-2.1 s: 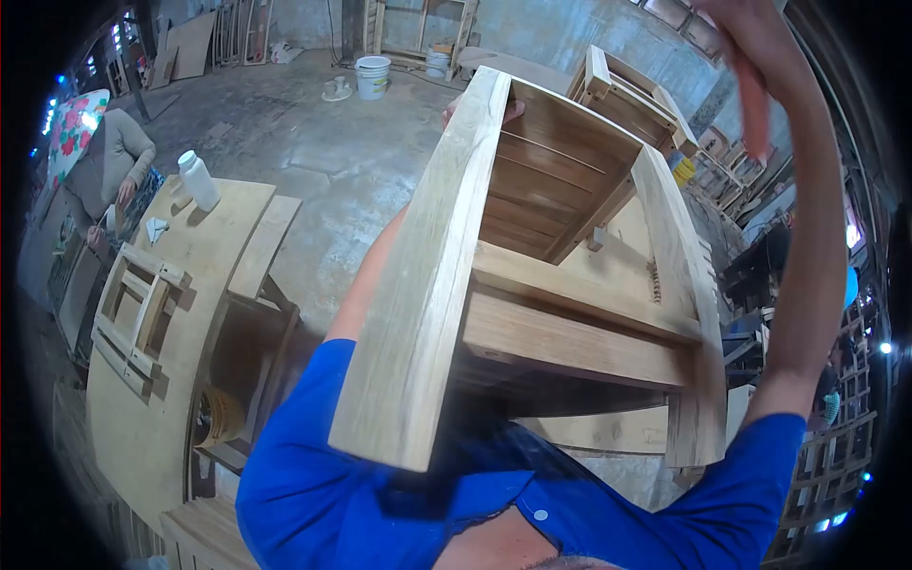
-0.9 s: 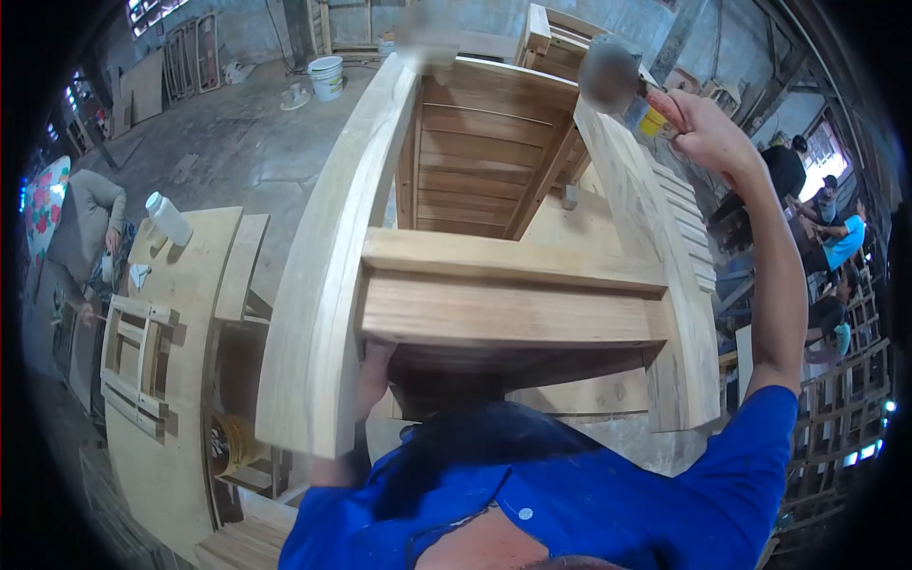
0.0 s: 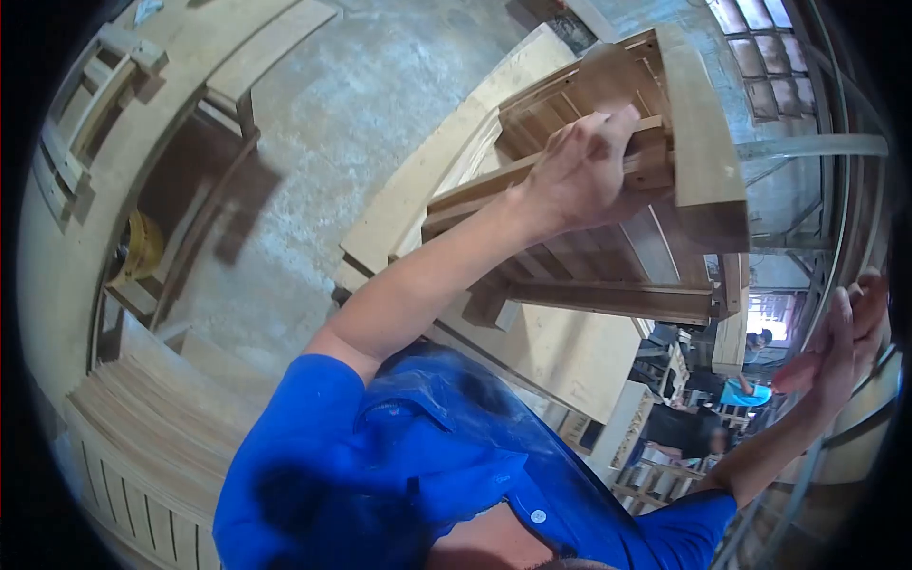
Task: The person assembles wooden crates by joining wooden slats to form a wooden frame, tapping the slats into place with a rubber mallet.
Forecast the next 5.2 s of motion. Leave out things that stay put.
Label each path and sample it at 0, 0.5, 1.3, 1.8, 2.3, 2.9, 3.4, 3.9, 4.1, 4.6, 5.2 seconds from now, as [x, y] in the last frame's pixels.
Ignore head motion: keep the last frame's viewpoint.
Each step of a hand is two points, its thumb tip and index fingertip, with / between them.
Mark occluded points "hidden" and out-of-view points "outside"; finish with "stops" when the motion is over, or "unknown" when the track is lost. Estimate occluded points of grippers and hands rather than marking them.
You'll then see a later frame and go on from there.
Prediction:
assembled wooden crate frame: [606, 214] [639, 258] [656, 300] [660, 297] [726, 310] [634, 225] [658, 233] [635, 234] [633, 206] [602, 92] [569, 73]
rubber mallet with red handle: [812, 363] [723, 360] [664, 375] [760, 324] [792, 301] [851, 245] [752, 299] [705, 318] [608, 339] [580, 313] [583, 295]
left hand: [650, 178]/[623, 131] [661, 248]/[650, 138] [750, 280]/[732, 258] [762, 275]/[735, 253] [694, 362]/[720, 323] [585, 204]/[585, 158] [605, 209]/[582, 163] [587, 251]/[552, 208] [582, 223]/[557, 193] [588, 36]/[562, 23] [605, 1]/outside
right hand: [822, 305]/[841, 275] [669, 399]/[670, 375] [634, 379]/[648, 370] [743, 348]/[753, 324] unknown

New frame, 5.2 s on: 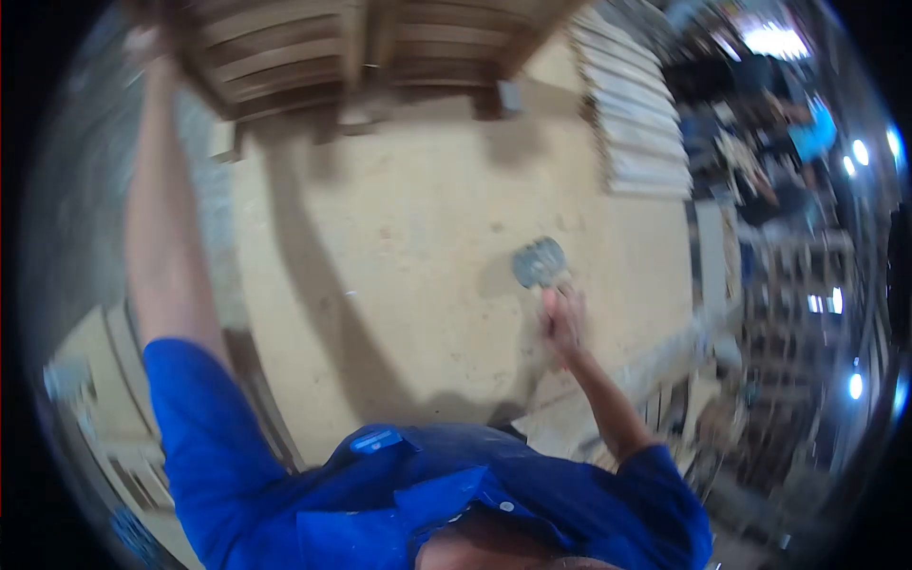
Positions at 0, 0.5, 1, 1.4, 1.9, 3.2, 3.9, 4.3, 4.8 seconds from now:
assembled wooden crate frame: [278, 57] [325, 77] [333, 7] stops
rubber mallet with red handle: [546, 285] [556, 278] [581, 279] [565, 307] stops
wooden side frame: [167, 526] [167, 526] [167, 526] [167, 526] [215, 526] [191, 485] [333, 360] [334, 356] [340, 350]
wooden side frame: [167, 491] [167, 491] [167, 491] [167, 491] [198, 484] [351, 402] [483, 323] [488, 317] [491, 311]
left hand: outside/[158, 8] [267, 52]/[249, 47] [443, 427]/[411, 426] [301, 558]/[292, 564] [230, 533]/[234, 533] [191, 522]/[184, 515] [278, 384]/[252, 352] [282, 376]/[246, 338] [363, 562]/outside
right hand: [542, 314]/[556, 292] [554, 306]/[564, 285] [572, 289]/[589, 264] [443, 365]/[439, 324] [224, 458]/[191, 427] [443, 460]/[443, 407] [550, 388]/[566, 366] [552, 387]/[564, 367] [546, 382]/[559, 360]

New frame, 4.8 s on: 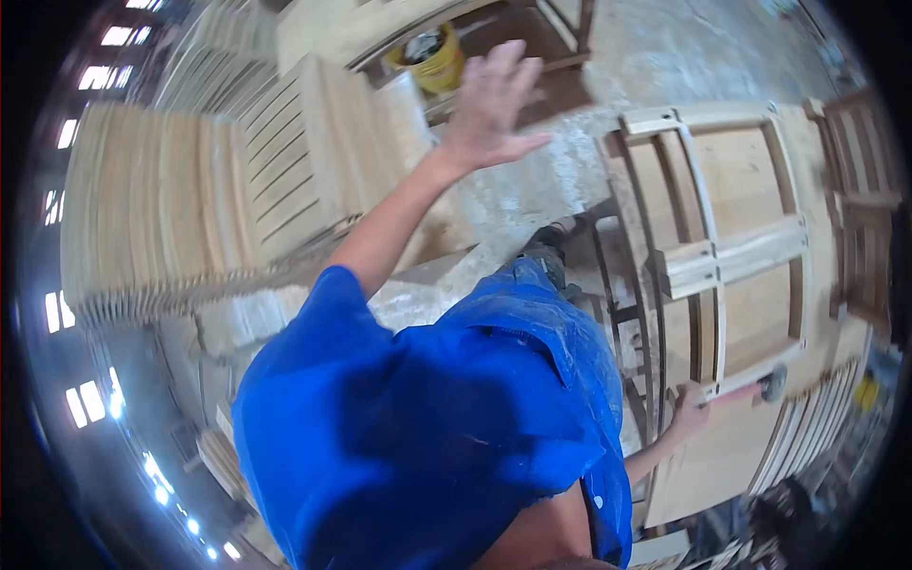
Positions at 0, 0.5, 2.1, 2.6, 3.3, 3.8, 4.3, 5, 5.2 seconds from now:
rubber mallet with red handle: [750, 390] [750, 390] [750, 390] [750, 390] [794, 396] hidden [778, 333] [741, 345] [741, 345]
slatted wooden panel: [296, 157] [277, 177] [867, 156] [872, 155] hidden [855, 150] [862, 148] [870, 182] [870, 182]
left hand: [548, 141]/[532, 60] [324, 233]/[292, 213] unknown
right hand: [688, 384]/[695, 395] [739, 307]/[760, 297] unknown

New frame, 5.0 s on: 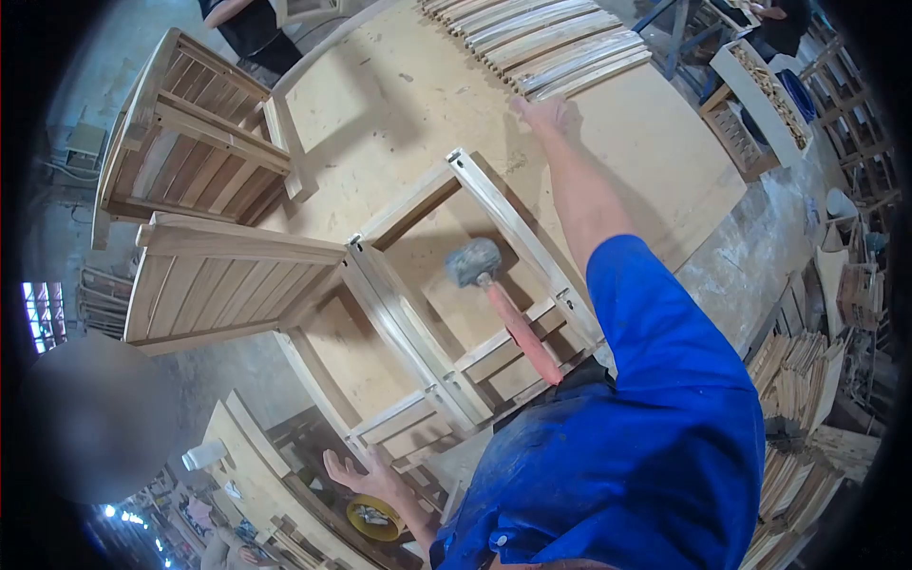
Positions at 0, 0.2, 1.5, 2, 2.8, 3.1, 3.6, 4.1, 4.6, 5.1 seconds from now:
curved wooden slat: hidden [586, 74] [620, 250] [227, 445] [218, 384] stops
curved wooden slat: [591, 78] [597, 81] [626, 236] [614, 242] [358, 328] [287, 258] [258, 248] stops
left hand: [368, 449]/[330, 451] [389, 438]/[346, 440] [623, 258]/[617, 267] [368, 352]/[351, 341] [254, 336]/[239, 340] [253, 337]/[241, 340] [254, 335]/[241, 334] [312, 452]/[307, 450] outside unknown
right hand: [515, 102]/[553, 99] [526, 103]/[560, 102] [629, 304]/[627, 274] [678, 277]/[663, 263] [362, 307]/[375, 289] [317, 279]/[328, 264] [311, 268]/[323, 256] [433, 359]/[442, 344] [409, 479]/[402, 464] [499, 555]/[498, 547]

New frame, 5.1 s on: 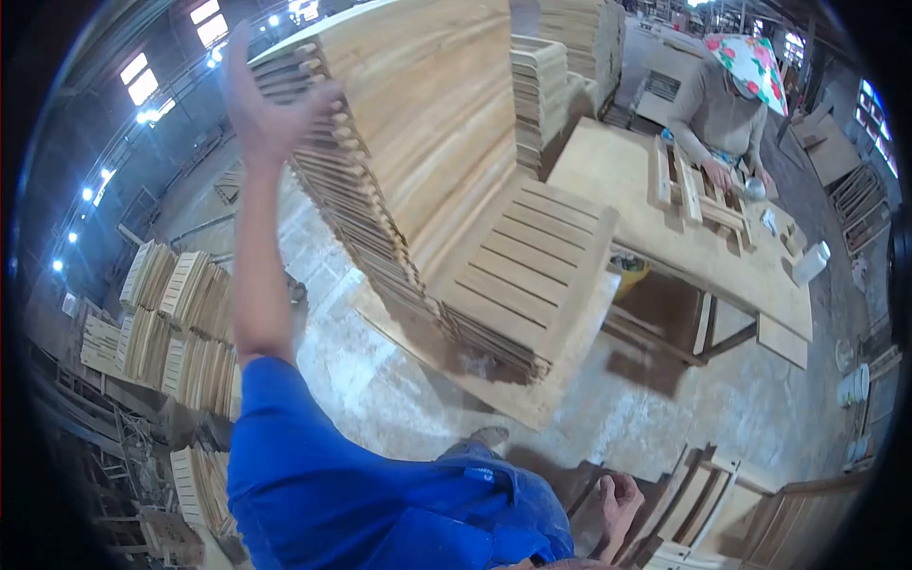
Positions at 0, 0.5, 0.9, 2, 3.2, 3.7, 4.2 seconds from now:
slatted wooden panel: [335, 21] hidden hidden [795, 530] [792, 530] [798, 525] [775, 526]
left hand: [336, 81]/[252, 36] [344, 53]/[344, 33] [726, 107]/[701, 59] unknown
right hand: [609, 478]/[609, 479] [571, 404]/[581, 402] [657, 516]/[662, 509] outside outside unknown

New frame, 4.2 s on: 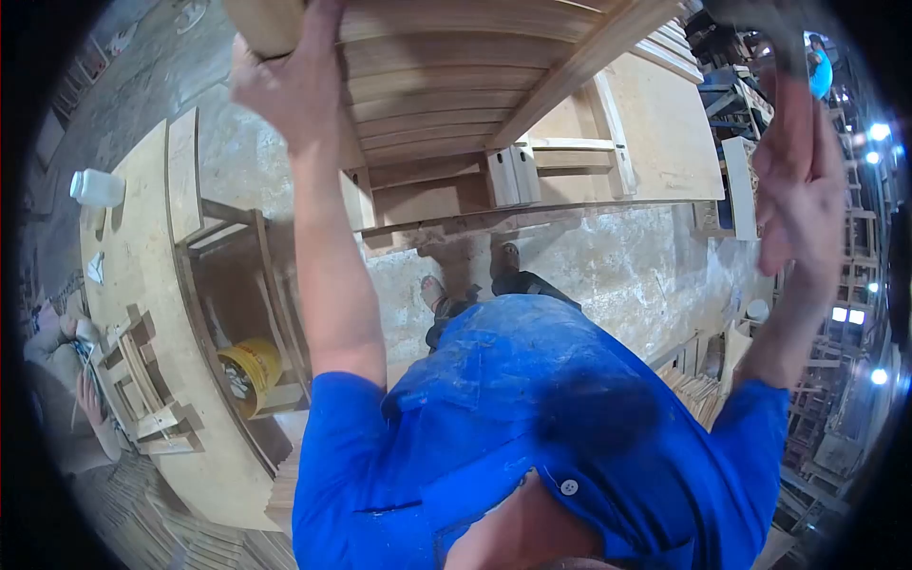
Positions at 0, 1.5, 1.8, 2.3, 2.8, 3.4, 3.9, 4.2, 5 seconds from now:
rubber mallet with red handle: [788, 85] [634, 127] stops
slatted wooden panel: [449, 78] [471, 83] stops
curved wooden slat: hidden [685, 73] [680, 120] [696, 49] [358, 406] [229, 369] [218, 373] [245, 385] [190, 295]
curved wooden slat: hidden [704, 71] [720, 110] [743, 126] [713, 93] [656, 143] [606, 124] [585, 112] [581, 95]
left hand: outside/[298, 7] [661, 81]/[651, 82] [688, 128]/[677, 135] [698, 110]/[683, 97] [415, 287]/[400, 292] [279, 300]/[268, 302] [248, 289]/[242, 290] [234, 294]/[222, 286] [132, 273]/[101, 276]
right hand: [755, 155]/[755, 82] [665, 75]/[663, 80] [702, 153]/[694, 150] [767, 151]/[766, 153] [697, 93]/[699, 98] [622, 139]/[628, 129] [558, 130]/[570, 132] [535, 127]/[547, 132] [374, 315]/[355, 301]

